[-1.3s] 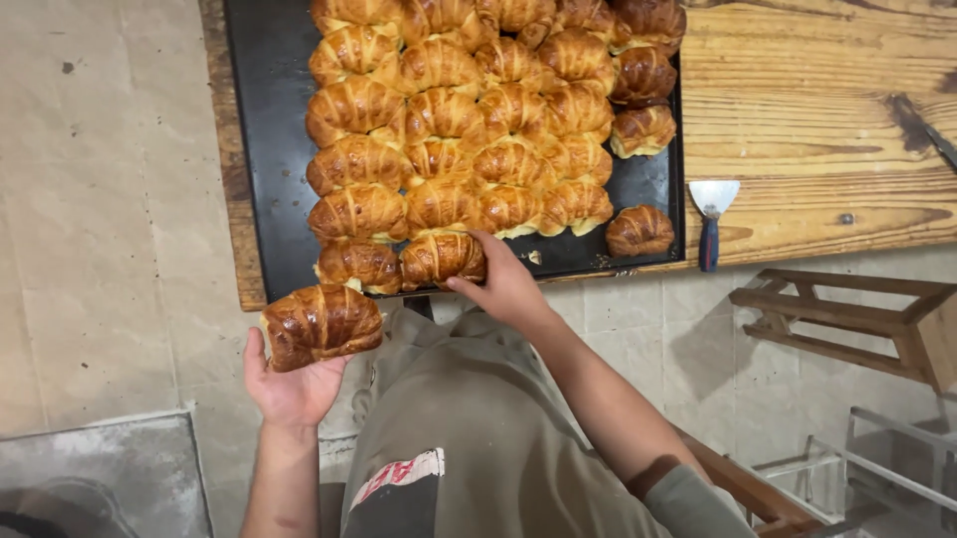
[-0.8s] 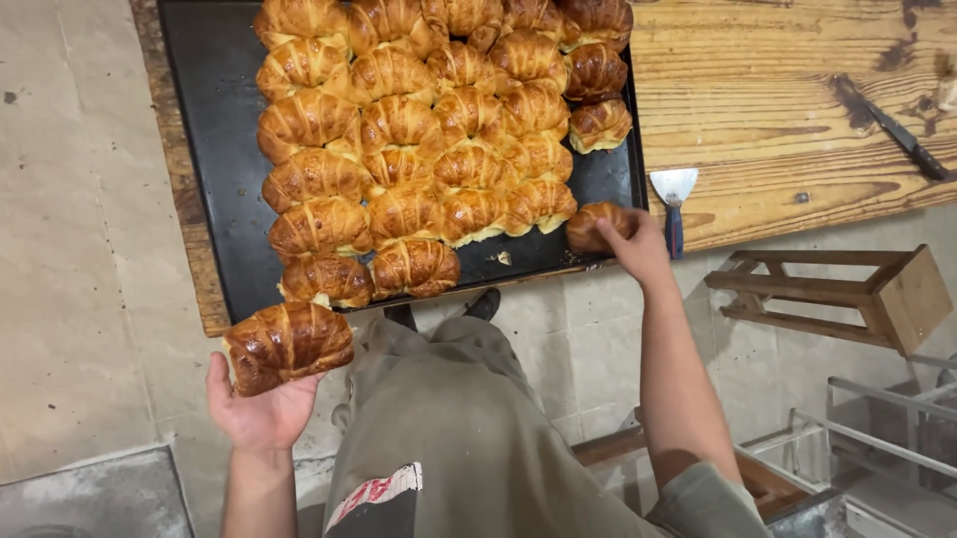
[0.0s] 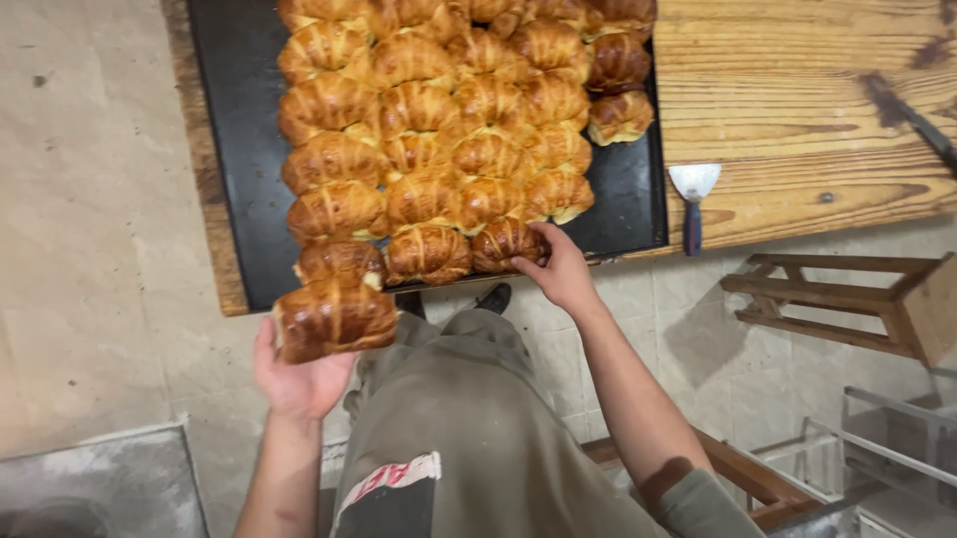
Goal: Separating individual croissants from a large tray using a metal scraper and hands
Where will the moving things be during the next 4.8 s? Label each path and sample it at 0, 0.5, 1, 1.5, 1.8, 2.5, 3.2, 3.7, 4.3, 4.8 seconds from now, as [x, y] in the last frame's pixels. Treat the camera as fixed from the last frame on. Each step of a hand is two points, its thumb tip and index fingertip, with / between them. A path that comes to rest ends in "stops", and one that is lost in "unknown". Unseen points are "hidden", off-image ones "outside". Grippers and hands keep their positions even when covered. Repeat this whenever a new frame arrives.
large dark glossy croissant: [335, 320] [532, 272] [607, 245] [579, 276] [593, 283] [522, 304] [607, 277] [598, 291] [644, 219] [653, 157]
left hand: [272, 315]/[317, 279] [466, 260]/[499, 247] [510, 283]/[518, 274] [527, 278]/[540, 259] [542, 277]/[555, 259] [473, 306]/[488, 281] [553, 270]/[557, 238] [526, 268]/[577, 241] [601, 226]/[595, 210] [511, 298]/[521, 291]
right hand: [515, 262]/[532, 225] [566, 286]/[553, 259] [622, 257]/[623, 233] [610, 287]/[593, 236] [633, 291]/[609, 246] [595, 192]/[593, 185] [638, 239]/[594, 257] [641, 234]/[611, 219] [660, 217]/[644, 199] [660, 160]/[690, 120]

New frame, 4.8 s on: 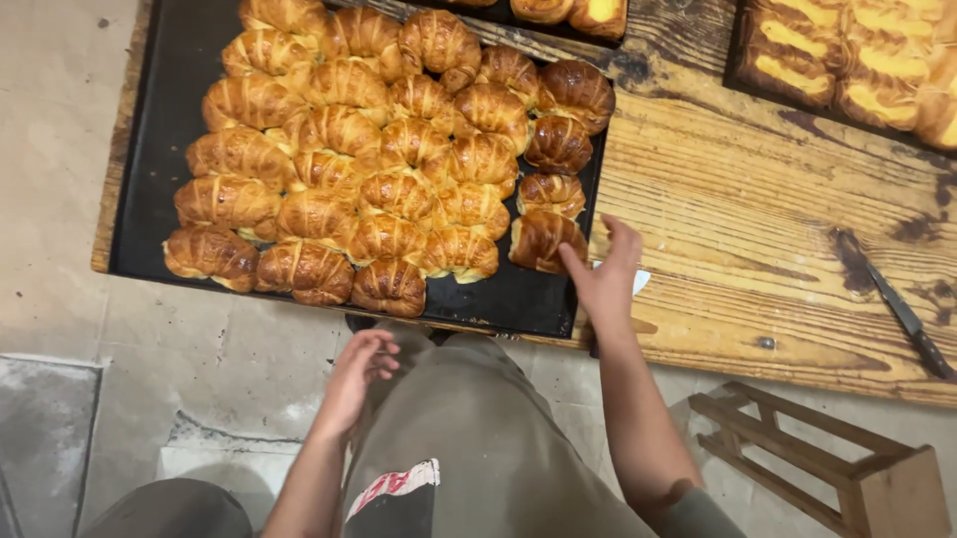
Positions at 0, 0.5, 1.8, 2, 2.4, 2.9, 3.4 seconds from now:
left hand: [376, 343]/[392, 339] [409, 347]/[409, 360] unknown
right hand: [561, 250]/[602, 220] [540, 390]/[531, 409] outside outside outside outside outside

